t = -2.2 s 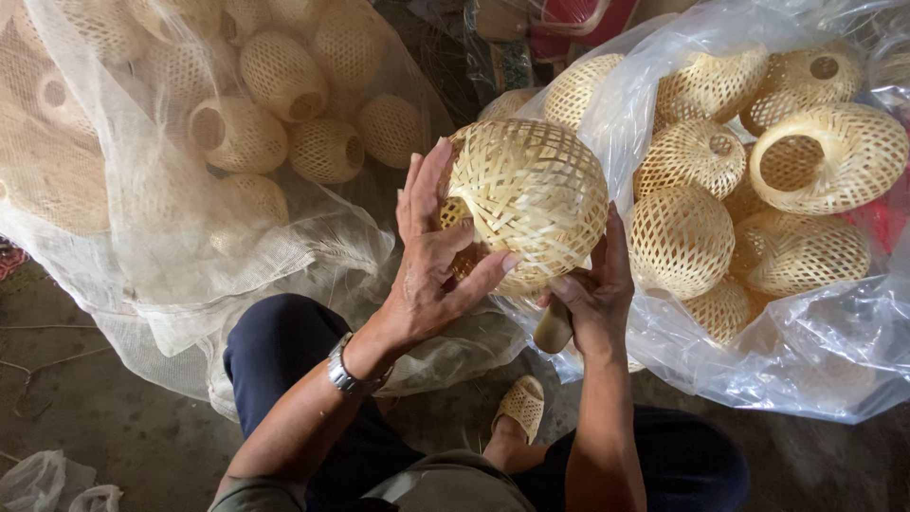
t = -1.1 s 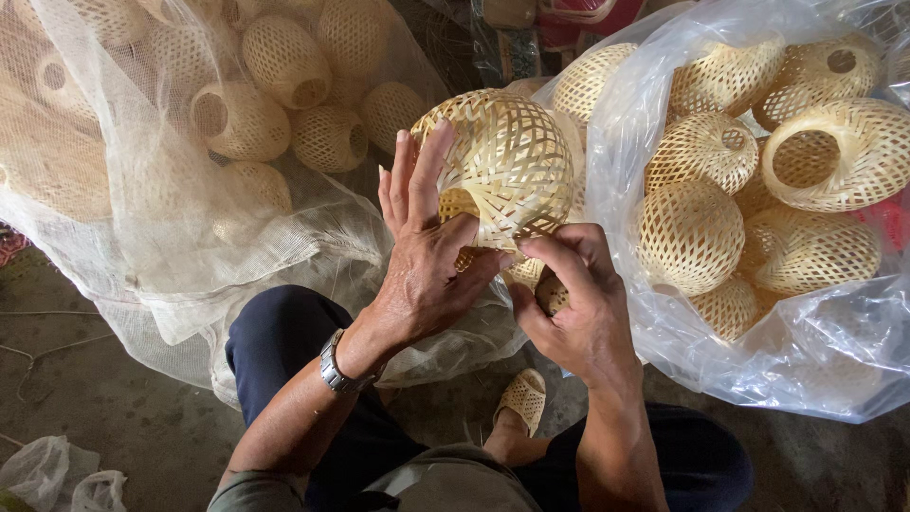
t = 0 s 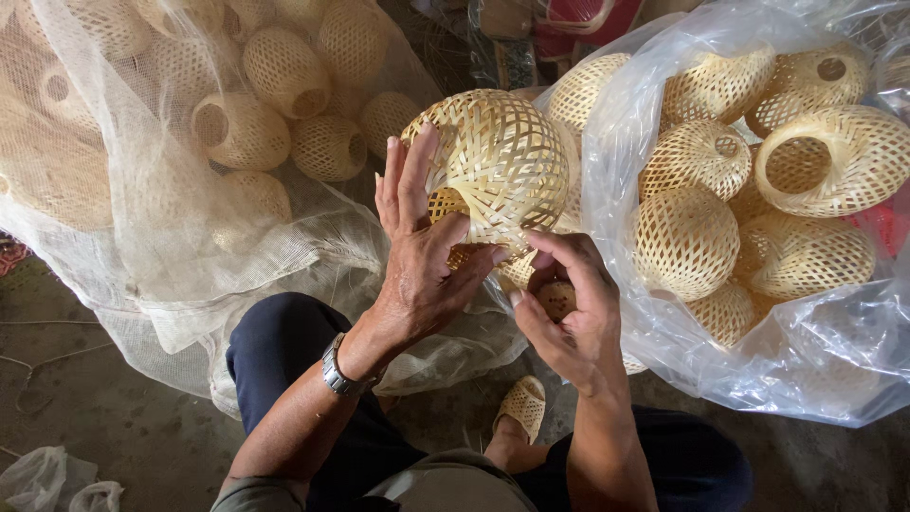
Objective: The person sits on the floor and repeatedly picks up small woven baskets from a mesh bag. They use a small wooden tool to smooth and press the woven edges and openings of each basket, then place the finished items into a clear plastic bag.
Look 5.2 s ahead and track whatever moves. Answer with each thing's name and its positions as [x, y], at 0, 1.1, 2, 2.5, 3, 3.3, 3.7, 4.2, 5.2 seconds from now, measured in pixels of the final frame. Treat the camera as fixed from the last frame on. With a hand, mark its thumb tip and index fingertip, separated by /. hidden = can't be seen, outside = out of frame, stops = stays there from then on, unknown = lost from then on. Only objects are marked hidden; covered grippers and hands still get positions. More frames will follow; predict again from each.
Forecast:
woven bamboo basket: [486, 178] [476, 165] [492, 176] [548, 182] [528, 188] [526, 180] [506, 174] [510, 174] [500, 168]
small wooden tool: [553, 300] [543, 301] [528, 330] [536, 314] [518, 316] [517, 318] [524, 321] [551, 320] [529, 328]
left hand: [502, 252]/[469, 244] [505, 251]/[472, 243] [496, 247]/[494, 236] [537, 279]/[543, 250] [527, 265]/[524, 238] [515, 254]/[517, 241] [494, 232]/[494, 236] [507, 252]/[498, 245] [508, 259]/[505, 235]
right hand: [518, 288]/[532, 235] [517, 291]/[525, 235] [514, 286]/[522, 237] [579, 249]/[542, 239] [564, 262]/[526, 243] [539, 274]/[542, 221] [527, 275]/[560, 220] [535, 281]/[565, 251] [510, 318]/[532, 258]

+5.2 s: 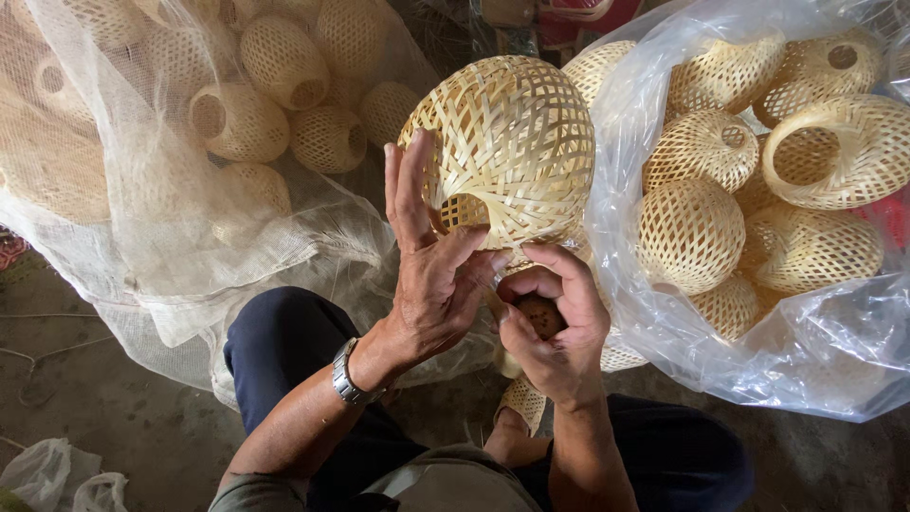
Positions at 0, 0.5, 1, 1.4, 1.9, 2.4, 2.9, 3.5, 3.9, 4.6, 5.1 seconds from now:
woven bamboo basket: [498, 159] [486, 155] [489, 152] [477, 140] [473, 139] [489, 145] [524, 182] [493, 172] [492, 159] [481, 156] [483, 161]
small wooden tool: [529, 323] [538, 310] [540, 311] [534, 306] [532, 304] [524, 306] [548, 315] [555, 304] [536, 310] [535, 307] [526, 309]
left hand: [507, 252]/[504, 229] [502, 250]/[486, 234] [505, 250]/[489, 228] [503, 248]/[478, 241] [499, 250]/[482, 243] [496, 248]/[474, 252] [490, 256]/[498, 226] [501, 244]/[487, 228] [513, 255]/[502, 226] [510, 254]/[493, 233] [510, 252]/[489, 230]
right hand: [509, 313]/[532, 252] [512, 296]/[536, 233] [509, 288]/[541, 231] [508, 294]/[528, 232] [519, 294]/[529, 230] [501, 294]/[518, 246] [556, 259]/[614, 189] [556, 253]/[598, 210] [515, 304]/[523, 245] [513, 298]/[523, 237] [500, 305]/[518, 244]

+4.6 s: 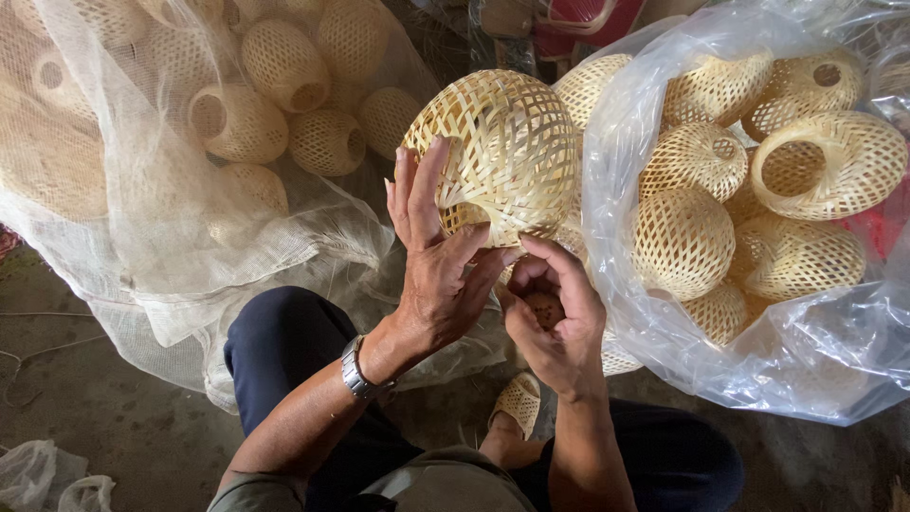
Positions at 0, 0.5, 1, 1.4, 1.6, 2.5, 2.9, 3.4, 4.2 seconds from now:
woven bamboo basket: [491, 161] [493, 165] [485, 159] [480, 160] [482, 161] [520, 176] [544, 199] [551, 195] [540, 181]
small wooden tool: [540, 310] [531, 312] [547, 301] [542, 298] [554, 327] [585, 321] [564, 317] [615, 317] [612, 264]
left hand: [517, 257]/[501, 236] [517, 256]/[497, 233] [513, 258]/[494, 251] [508, 255]/[489, 251] [510, 257]/[491, 247] [542, 277]/[516, 259] [544, 313]/[559, 207] [544, 287]/[541, 170] [556, 274]/[573, 203]
right hand: [518, 301]/[530, 241] [505, 308]/[525, 248] [519, 289]/[538, 232] [517, 293]/[528, 237] [544, 277]/[564, 236] [583, 276]/[613, 219] [605, 272]/[582, 219] [670, 261]/[660, 256] [619, 263]/[637, 250]

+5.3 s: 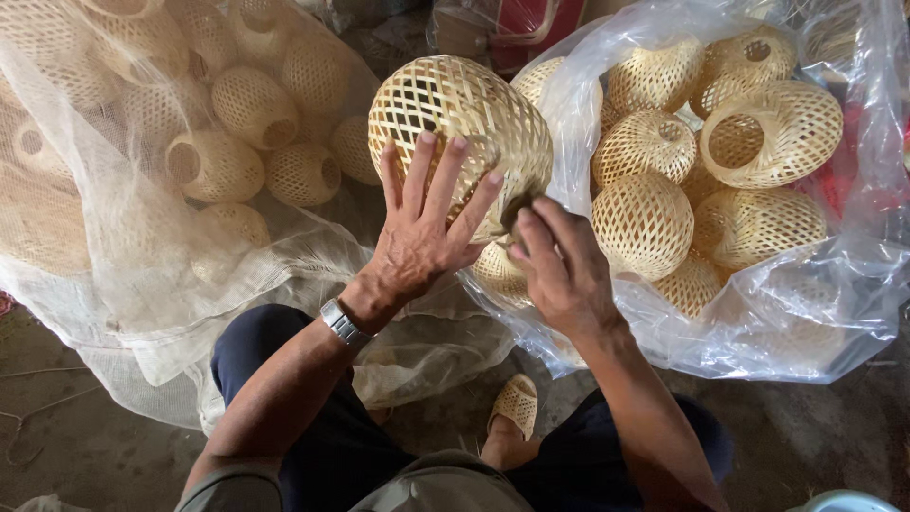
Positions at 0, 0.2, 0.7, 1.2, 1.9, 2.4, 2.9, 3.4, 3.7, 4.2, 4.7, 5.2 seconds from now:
woven bamboo basket: [461, 148] [448, 135] [438, 147] [460, 159] [471, 190] [622, 188] [745, 153] [661, 125] hidden hidden hidden hidden
small wooden tool: [523, 216] [539, 204] [540, 236] [574, 315] [536, 314] [655, 315] [728, 273] [724, 220] [727, 216] [600, 356] [517, 363] [513, 365]
clear plastic bag: [685, 199] [685, 199] [685, 199] [685, 199] [685, 199] [685, 199] [685, 199] [703, 199] [709, 190] [640, 202] stops
left hand: [498, 244]/[491, 176] [492, 213]/[482, 168] [479, 216]/[431, 141] [474, 251]/[398, 136] [364, 192]/[441, 176] [458, 221]/[459, 200] [573, 175]/[511, 128] [577, 79]/[582, 88] [603, 61]/[598, 45] [420, 232]/[418, 212] [359, 320]/[349, 319] [265, 267]/[250, 274]
right hand: [512, 237]/[524, 214] [547, 200]/[549, 196] [571, 267]/[586, 242] [586, 265]/[579, 241] [504, 277]/[536, 225] [629, 273]/[678, 251] [722, 217]/[778, 210] [678, 179]/[703, 161] [687, 164]/[719, 117] [576, 357]/[580, 325] [493, 372]/[493, 343] [490, 376]/[492, 348]

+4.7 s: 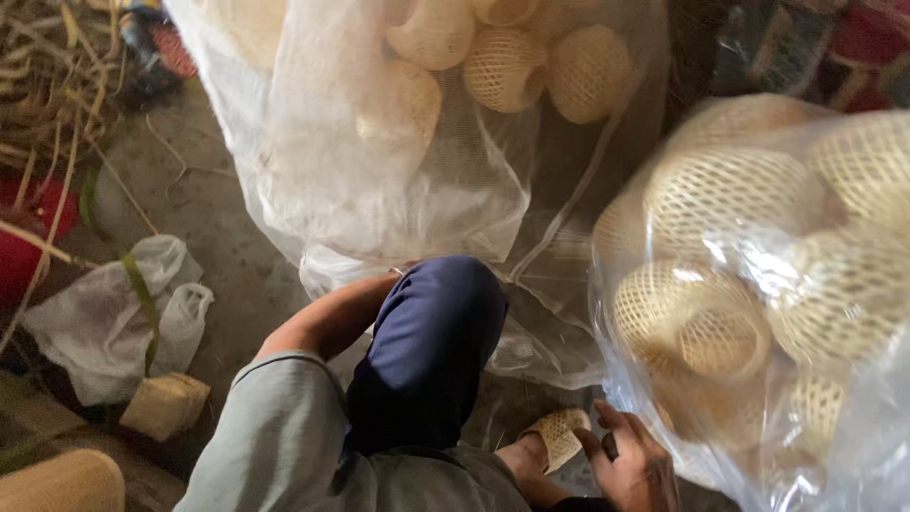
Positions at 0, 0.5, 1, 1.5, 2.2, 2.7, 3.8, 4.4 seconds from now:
woven bamboo basket: [395, 110] [395, 110] [443, 172] [474, 236] [699, 257] [656, 264] [781, 324] [729, 318]
small wooden tool: [611, 447] [600, 424] [601, 438] [602, 457] outside [667, 463] [677, 476] [688, 488]
left hand: [478, 269]/[469, 257] [425, 158]/[409, 155] [456, 200]/[444, 195] [511, 193]/[501, 180] [559, 146]/[649, 153] [571, 146]/[615, 141] [565, 262]/[606, 244] [572, 259]/[636, 184]
right hand: [579, 432]/[599, 403] [567, 414]/[589, 389] [570, 418]/[593, 388] [579, 455]/[594, 415] [712, 487]/outside [586, 403]/[731, 383] [732, 444]/[795, 391] [664, 405]/[782, 394]

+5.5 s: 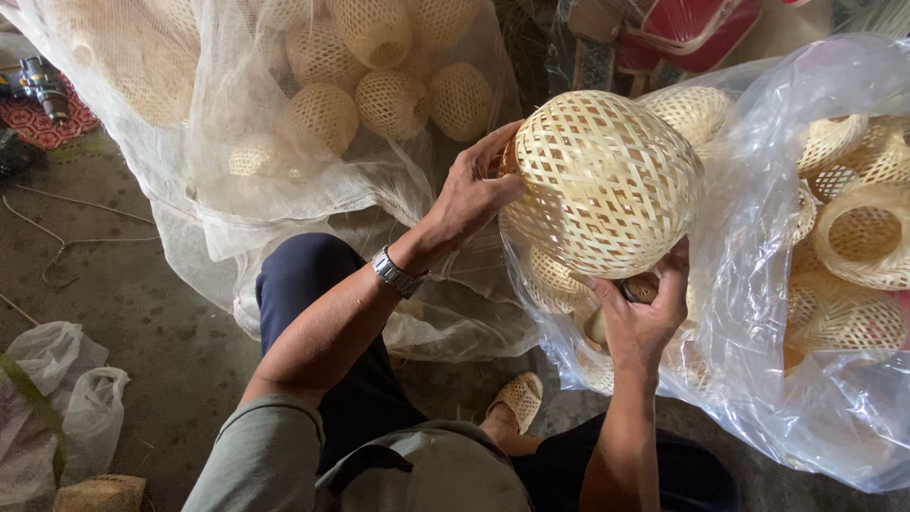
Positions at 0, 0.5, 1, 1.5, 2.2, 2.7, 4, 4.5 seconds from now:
woven bamboo basket: [600, 183] [602, 192] [606, 185] [598, 160] [595, 159] [590, 160] [527, 155] [540, 181]
small wooden tool: [620, 306] [618, 330] [629, 314] [642, 309] [631, 261] [619, 263] [624, 326] [645, 305]
left hand: [518, 187]/[525, 122] [523, 160]/[539, 143] [520, 158]/[535, 147] [521, 159]/[528, 135] [536, 168]/[538, 145] [525, 169]/[530, 135] [423, 124]/[478, 111] [482, 165]/[513, 146]
right hand: [587, 270]/[649, 238] [589, 295]/[640, 254] [605, 272]/[653, 239] [647, 257]/[669, 249] [611, 239]/[630, 221] [598, 236]/[613, 229] [600, 273]/[658, 208] [535, 289]/[638, 231]

